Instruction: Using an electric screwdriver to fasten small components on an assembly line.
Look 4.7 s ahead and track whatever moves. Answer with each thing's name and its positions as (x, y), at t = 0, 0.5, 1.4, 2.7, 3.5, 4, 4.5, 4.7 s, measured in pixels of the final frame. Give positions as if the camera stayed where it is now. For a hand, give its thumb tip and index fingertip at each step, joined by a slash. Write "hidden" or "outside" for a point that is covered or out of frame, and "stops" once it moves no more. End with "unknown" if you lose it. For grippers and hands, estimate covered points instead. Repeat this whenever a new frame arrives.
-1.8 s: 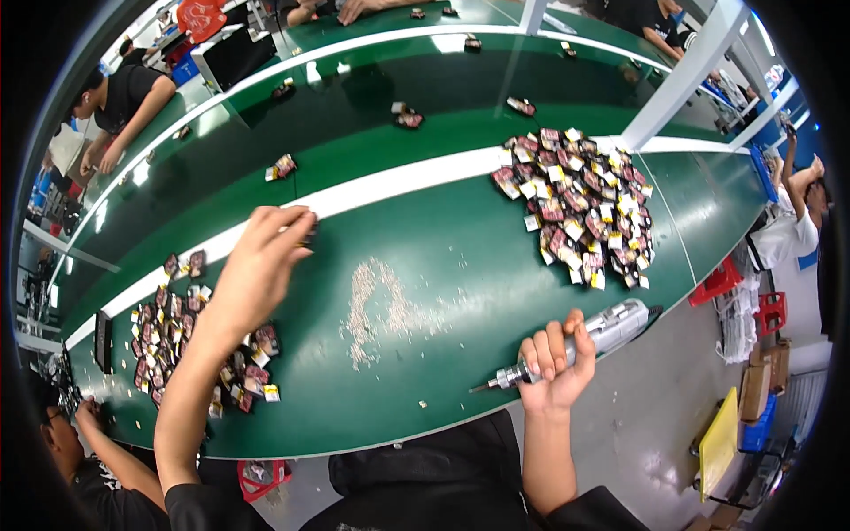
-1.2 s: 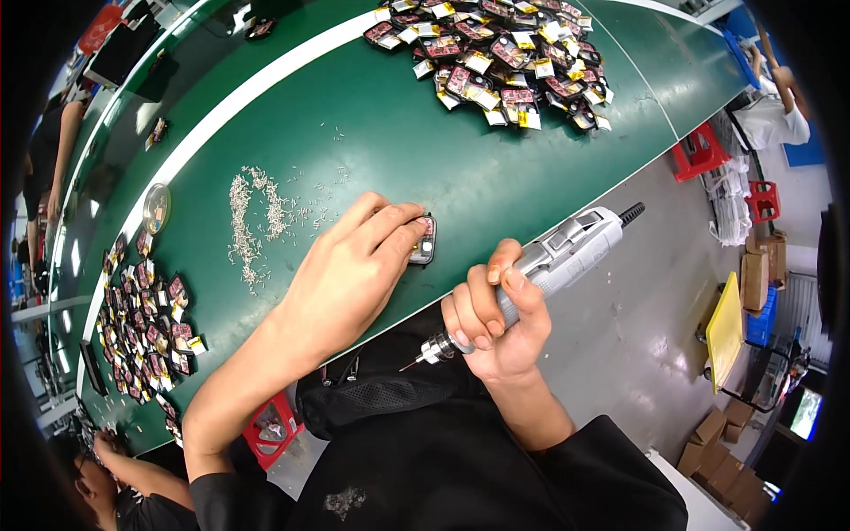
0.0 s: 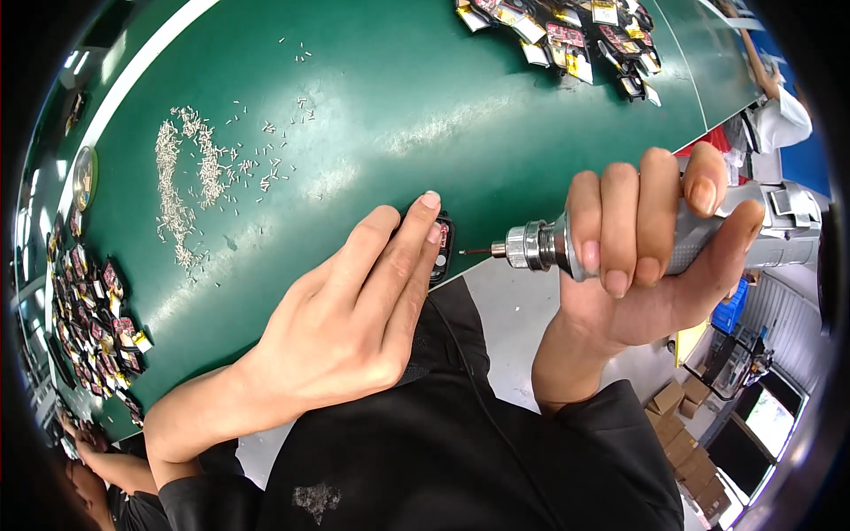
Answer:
silver electric screwdriver: (657, 236) (634, 209) (667, 184) (539, 210) (448, 411) (459, 379) (554, 228) (546, 204)
left hand: (383, 273)/(419, 227) (389, 273)/(422, 223) (396, 287)/(417, 230) (150, 235)/(142, 240) (277, 393)/(303, 390) (306, 353)/(303, 358) (115, 258)/(102, 231) unknown
right hand: (755, 214)/(707, 209) (728, 169)/(667, 163) (615, 175)/(563, 162) (566, 159)/(534, 179) (636, 366)/(517, 429) (632, 329)/(521, 389) (614, 172)/(588, 182) (590, 155)/(566, 163)

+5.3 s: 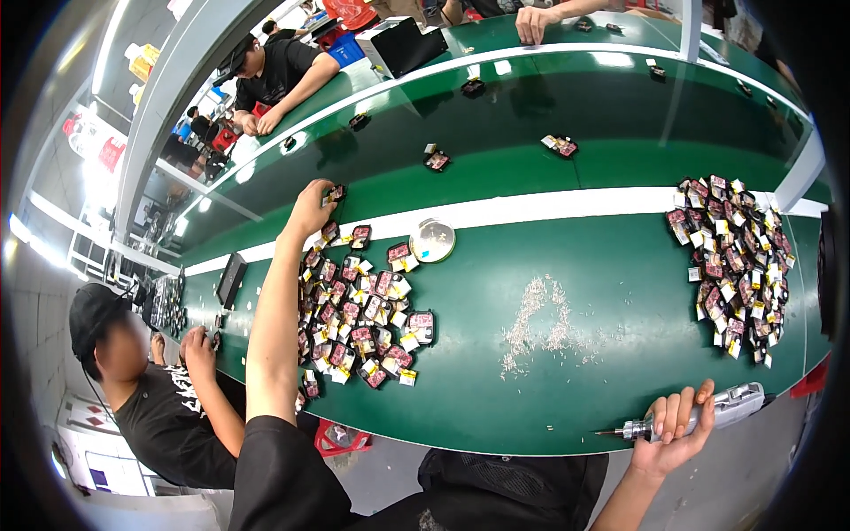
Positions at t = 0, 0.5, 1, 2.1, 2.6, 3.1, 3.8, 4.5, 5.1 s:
silver electric screwdriver: (693, 414) (691, 411) (694, 412) (660, 456) (717, 443) (705, 417) (714, 414) (682, 413) (688, 419)
small black and pink component: (335, 194) (325, 200) (442, 217) (624, 421) (620, 430) (623, 430) (626, 414) hidden hidden
left hand: (333, 201)/(332, 179) (329, 212)/(325, 191) (429, 238)/(435, 202) (595, 433)/(623, 411) (587, 438)/(621, 417) (584, 436)/(620, 415) (590, 438)/(618, 415) (383, 322)/(380, 298) (473, 326)/(468, 327)
right hand: (716, 394)/(702, 399) (714, 392)/(701, 398) (712, 394)/(700, 396) (651, 443)/(641, 443) (759, 433)/(737, 428) (753, 397)/(724, 398) (703, 412)/(693, 406) (710, 393)/(694, 401) (708, 399)/(694, 408)

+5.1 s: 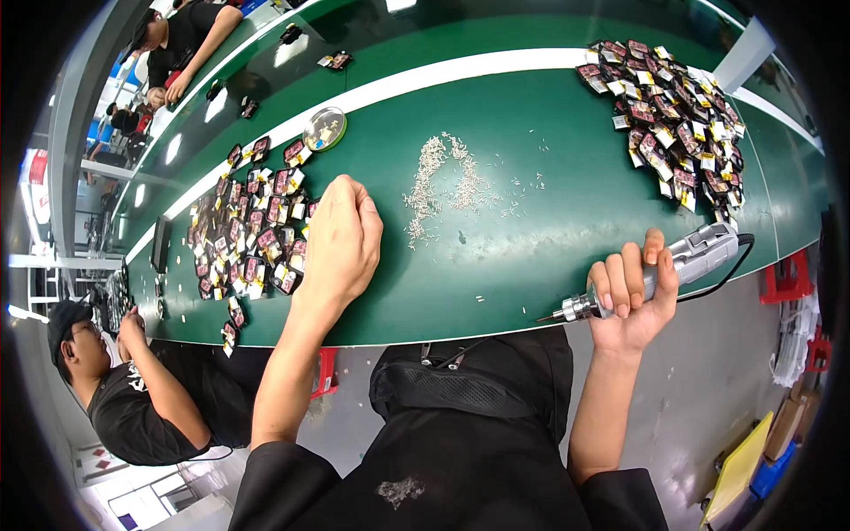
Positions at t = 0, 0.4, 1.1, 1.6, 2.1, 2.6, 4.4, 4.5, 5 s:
silver electric screwdriver: (651, 275) (637, 312) (620, 323) (625, 318) (645, 279) (654, 268) (623, 329) (626, 327) (697, 281)
small black and pink component: (248, 106) (248, 106) (248, 106) (248, 106) (248, 106) (225, 128) (560, 285) (566, 287) (565, 301)
left hand: (369, 199)/(364, 201) (457, 314)/(461, 336) (476, 323)/(483, 353) (506, 327)/(504, 345) (326, 218)/(329, 230) (223, 138)/(225, 132) (540, 289)/(567, 270) (539, 299)/(570, 276) (529, 313)/(562, 280)
right hand: (669, 249)/(654, 261) (703, 274)/(675, 286) (697, 289)/(661, 301) (693, 283)/(661, 289) (680, 247)/(667, 252) (670, 236)/(660, 249) (611, 304)/(600, 310) (614, 305)/(602, 311) (744, 260)/(711, 254)

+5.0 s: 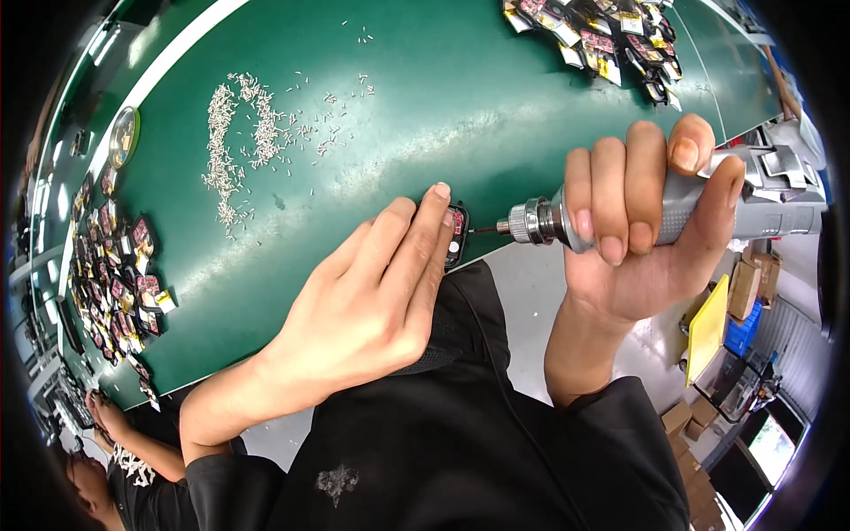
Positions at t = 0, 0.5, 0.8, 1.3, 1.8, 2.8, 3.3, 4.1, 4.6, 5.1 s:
silver electric screwdriver: (664, 207) (614, 174) (628, 167) (673, 198) (550, 185) (565, 187) (567, 188) (555, 300) (540, 321) (555, 286)
small black and pink component: (454, 235) (456, 239) (460, 231) (233, 238) hidden hidden hidden hidden hidden hidden
left hand: (405, 269)/(434, 217) (405, 269)/(433, 217) (401, 262)/(433, 213) (214, 281)/(179, 237) (195, 222)/(184, 202) (206, 172)/(205, 157) (209, 162)/(206, 151) (315, 331)/(331, 328) (326, 355)/(355, 353) (360, 309)/(363, 307)
right hand: (740, 175)/(692, 166) (691, 123)/(623, 135) (632, 135)/(565, 151) (725, 165)/(683, 148) (579, 136)/(549, 149) (587, 141)/(560, 155) (586, 141)/(563, 154) (696, 218)/(646, 237) (707, 268)/(651, 278) (697, 229)/(636, 240)

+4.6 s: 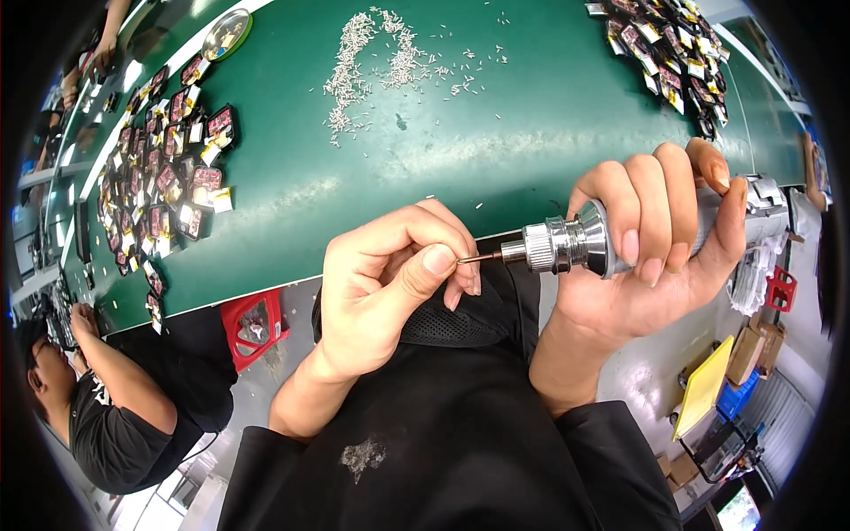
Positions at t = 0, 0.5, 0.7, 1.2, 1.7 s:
silver electric screwdriver: (653, 230) (661, 208) (662, 189) (660, 172) (665, 168)
small black and pink component: (112, 101) (112, 101) (112, 101) (103, 118) (105, 117)
left hand: (448, 249)/(462, 265) (468, 229)/(470, 229) (316, 164)/(328, 141) (102, 142)/(102, 125) (110, 120)/(104, 115)
right hand: (752, 194)/(727, 185) (743, 180)/(715, 170) (721, 161)/(705, 154) (679, 144)/(666, 141) (691, 155)/(676, 144)

